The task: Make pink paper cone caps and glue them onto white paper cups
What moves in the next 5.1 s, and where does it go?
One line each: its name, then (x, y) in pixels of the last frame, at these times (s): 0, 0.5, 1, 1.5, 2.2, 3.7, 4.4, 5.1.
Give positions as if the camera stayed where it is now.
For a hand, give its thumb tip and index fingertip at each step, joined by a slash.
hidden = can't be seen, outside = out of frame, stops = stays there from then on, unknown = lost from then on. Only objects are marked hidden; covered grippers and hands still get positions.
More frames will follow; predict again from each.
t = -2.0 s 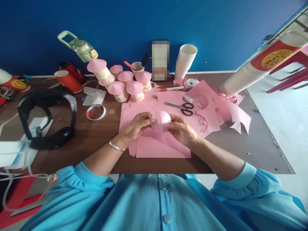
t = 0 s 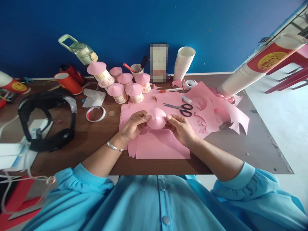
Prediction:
pink paper cone cap: (156, 118) (157, 119) (157, 120) (157, 122) (153, 116) (115, 116) stops
left hand: (150, 116)/(145, 119) (151, 116)/(147, 120) (154, 121)/(151, 123) (155, 123)/(155, 124) (149, 115)/(147, 117) (161, 130)/(166, 121) (157, 127)/(163, 118) (157, 126)/(163, 117)
right hand: (169, 114)/(165, 123) (169, 114)/(167, 123) (163, 121)/(165, 125) (161, 125)/(161, 126) (168, 115)/(166, 122) (165, 118)/(163, 118) stops

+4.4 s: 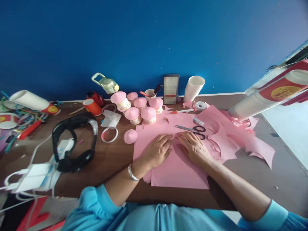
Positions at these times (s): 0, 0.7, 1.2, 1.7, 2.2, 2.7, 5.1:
black-handled scissors: (193, 130) (193, 130) (188, 129) (189, 135) (194, 135) hidden (208, 150)
left hand: (171, 149)/(177, 140) (171, 148)/(177, 139) (166, 143)/(171, 137) (160, 139)/(167, 134) (159, 137)/(165, 134) (165, 143)/(168, 133) (197, 120)/(191, 103)
right hand: (180, 142)/(175, 138) (180, 142)/(176, 140) (186, 135)/(183, 129) (187, 136)/(183, 133) (190, 137)/(188, 136) (190, 134)/(185, 128) (196, 80)/(196, 82)

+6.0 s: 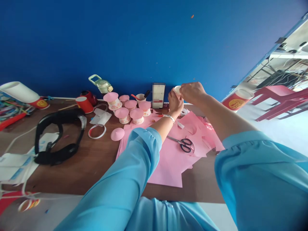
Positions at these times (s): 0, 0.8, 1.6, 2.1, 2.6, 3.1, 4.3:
white paper cup: (178, 91) (156, 131) (145, 133) (145, 134) (146, 135) (147, 137) (153, 137)
white marker with orange end: (167, 116) (167, 116) (167, 116) (167, 116) (167, 116) (163, 112) (162, 131)
left hand: (181, 96)/(174, 88) (159, 143)/(157, 121) (148, 140)/(145, 130) (148, 141)/(145, 130) (149, 142)/(146, 130) (149, 144)/(148, 133) (146, 133)/(143, 118)
right hand: (183, 93)/(182, 94) (166, 130)/(165, 137) (163, 140)/(160, 139) (167, 136)/(164, 137) (173, 115)/(170, 116) (167, 113)/(165, 112) (164, 131)/(160, 132)

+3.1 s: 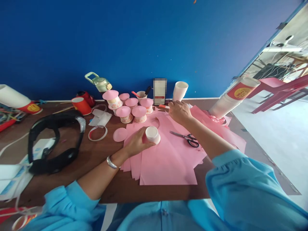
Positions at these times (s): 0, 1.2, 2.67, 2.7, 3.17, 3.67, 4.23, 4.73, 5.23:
white paper cup: (153, 135) (161, 133) (159, 133) (159, 133) (150, 127) (156, 132) (158, 129) (158, 131) hidden
white marker with orange end: (167, 107) (178, 125) (181, 121) (181, 120) (185, 122) (172, 128) (171, 126) (174, 125) (173, 137)
left hand: (156, 142)/(153, 130) (154, 129)/(149, 113) (159, 142)/(159, 122) (161, 143)/(160, 122) (146, 125)/(153, 122) (157, 137)/(159, 127) (155, 133)/(157, 124) (157, 138)/(162, 128) unknown
right hand: (171, 108)/(169, 108) (172, 126)/(167, 128) (185, 116)/(184, 120) (185, 115)/(183, 119) (183, 118)/(182, 117) (163, 139)/(165, 131) (162, 141)/(168, 131) (161, 141)/(167, 130) (177, 142)/(171, 134)

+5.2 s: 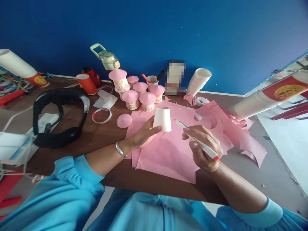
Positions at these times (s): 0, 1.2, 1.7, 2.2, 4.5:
white marker with orange end: (197, 140) (191, 139) (191, 145) (188, 149) (190, 149)
right hand: (190, 142)/(185, 130) (182, 141)/(176, 128) (180, 139)/(177, 139) (177, 141)/(176, 143) (178, 142)/(176, 140)

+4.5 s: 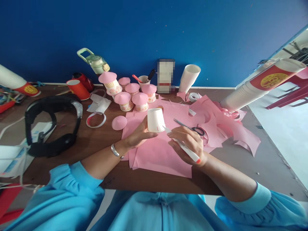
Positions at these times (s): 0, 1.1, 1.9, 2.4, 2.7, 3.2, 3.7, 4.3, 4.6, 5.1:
white marker with orange end: (181, 144) (180, 147) (179, 147) (179, 148) (184, 146) (173, 143) (179, 149) stops
right hand: (170, 139)/(167, 137) (170, 141)/(166, 141) (168, 140)/(165, 141) (169, 141)/(166, 144) (173, 141)/(168, 136) (170, 141)/(160, 136) (170, 142)/(167, 142) (169, 140)/(165, 140) (169, 139)/(166, 141) (170, 140)/(167, 145)

